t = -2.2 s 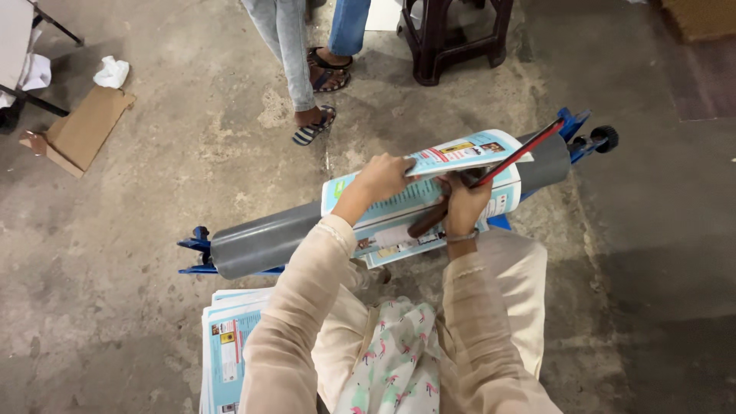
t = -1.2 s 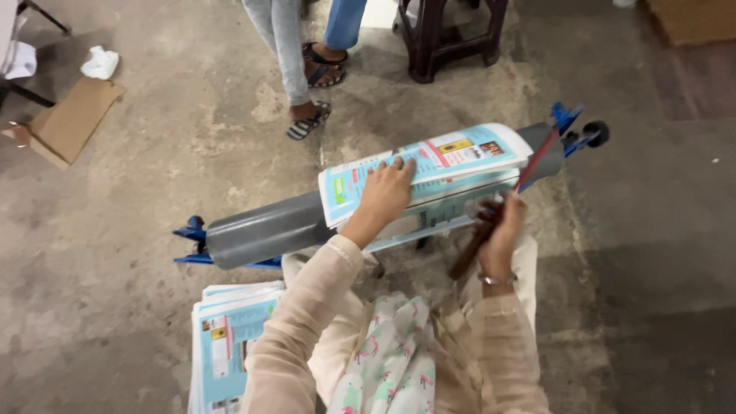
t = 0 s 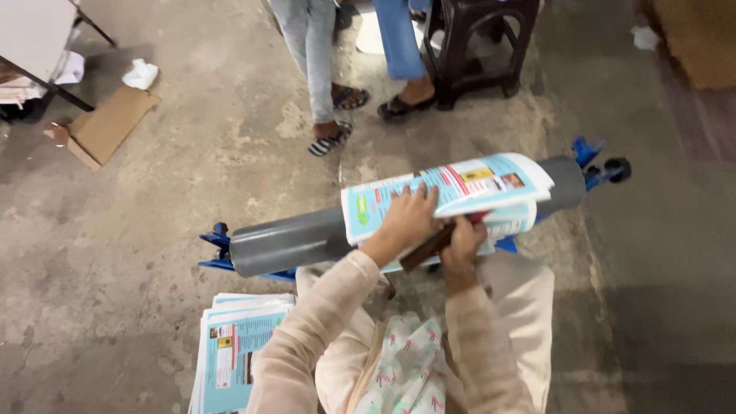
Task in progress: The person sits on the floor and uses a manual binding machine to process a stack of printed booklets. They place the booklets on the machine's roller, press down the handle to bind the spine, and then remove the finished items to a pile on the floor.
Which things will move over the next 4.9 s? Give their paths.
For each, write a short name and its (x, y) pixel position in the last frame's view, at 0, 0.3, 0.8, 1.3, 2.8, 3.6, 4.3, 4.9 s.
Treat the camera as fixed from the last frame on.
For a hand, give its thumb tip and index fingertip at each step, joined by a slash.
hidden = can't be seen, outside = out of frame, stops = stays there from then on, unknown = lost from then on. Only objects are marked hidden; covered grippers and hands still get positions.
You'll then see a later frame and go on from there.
red hand saw with wooden handle: (454, 230) (467, 240) (530, 231) (530, 238) (470, 242) (462, 258) (460, 236) (485, 241)
stack of light blue printed sheets: (449, 192) (454, 190) (452, 170) (438, 173) (465, 192) (449, 174) (460, 191) (460, 200)
left hand: (439, 222)/(432, 185) (441, 234)/(435, 184) (419, 182)/(429, 172) (412, 181)/(420, 169) (432, 229)/(432, 191) (416, 191)/(416, 180) (426, 212)/(427, 188) (433, 216)/(428, 190)
right hand: (454, 207)/(462, 199) (465, 218)/(470, 210) (504, 213)/(515, 210) (530, 228)/(525, 233) (475, 204)/(488, 198) (460, 251)/(465, 245) (478, 198)/(486, 196) (482, 218)/(484, 213)

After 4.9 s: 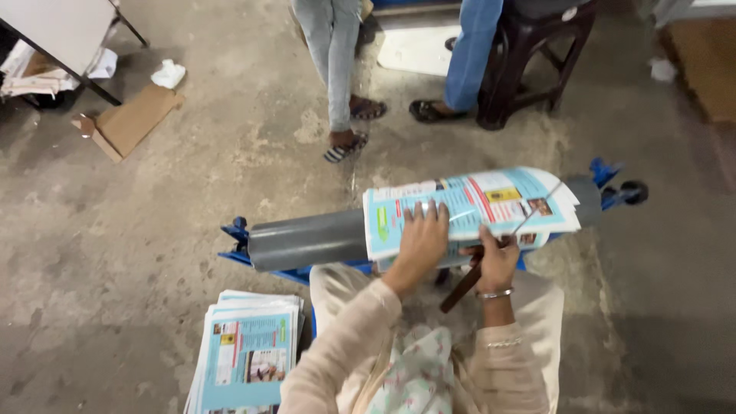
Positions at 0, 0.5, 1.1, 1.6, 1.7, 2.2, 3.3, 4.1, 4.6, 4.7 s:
red hand saw with wooden handle: (495, 253) (539, 254) (382, 304) (472, 251) (472, 244) (470, 245) (525, 246) (481, 252) (659, 272) (684, 290)
stack of light blue printed sheets: (471, 210) (452, 181) (458, 183) (472, 198) (475, 194) (466, 192) (461, 190) (471, 197) (514, 242) (528, 257)
left hand: (444, 226)/(440, 199) (425, 190)/(424, 182) (431, 191)/(430, 185) (441, 211)/(440, 191) (444, 213)/(443, 187) (442, 210)/(443, 183) (436, 206)/(439, 184) (442, 208)/(444, 188) (496, 311)/(502, 268) (485, 359)/(508, 298)
right hand: (493, 230)/(495, 225) (536, 250)/(531, 253) (387, 305)/(390, 292) (505, 212)/(498, 210) (495, 202)/(494, 203) (483, 205)/(487, 201) (527, 248)/(517, 248) (511, 215)/(514, 209) (555, 282)/(570, 264) (569, 301)/(586, 279)

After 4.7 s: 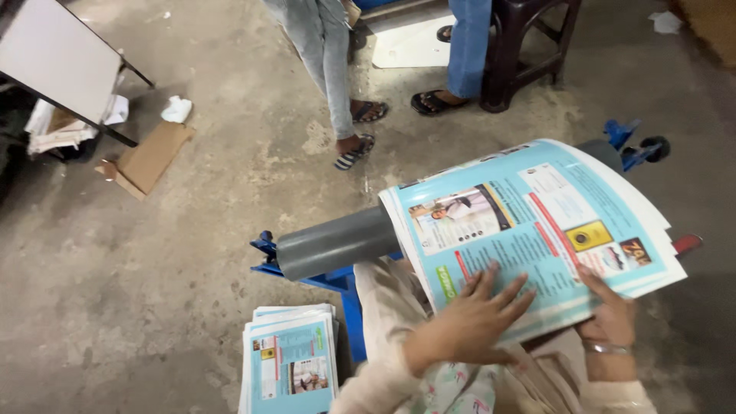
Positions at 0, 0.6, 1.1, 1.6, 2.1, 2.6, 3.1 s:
red hand saw with wooden handle: (684, 245) (644, 239) (620, 236) (642, 218) (645, 205) hidden hidden
stack of light blue printed sheets: (529, 236) (567, 284) (479, 270) (491, 266) (480, 303) (487, 308) (460, 292)
left hand: (502, 341)/(515, 277) (446, 266)/(466, 249) (422, 360)/(426, 331) (352, 192)/(356, 191) (318, 302)/(326, 260) (332, 323)/(334, 297) (324, 307)/(320, 299)
right hand: (576, 273)/(589, 250) (689, 351)/(688, 333) (596, 302)/(589, 288) (608, 288)/(605, 266) (608, 267)/(598, 236) (601, 294)/(602, 262) (580, 257)/(578, 242)

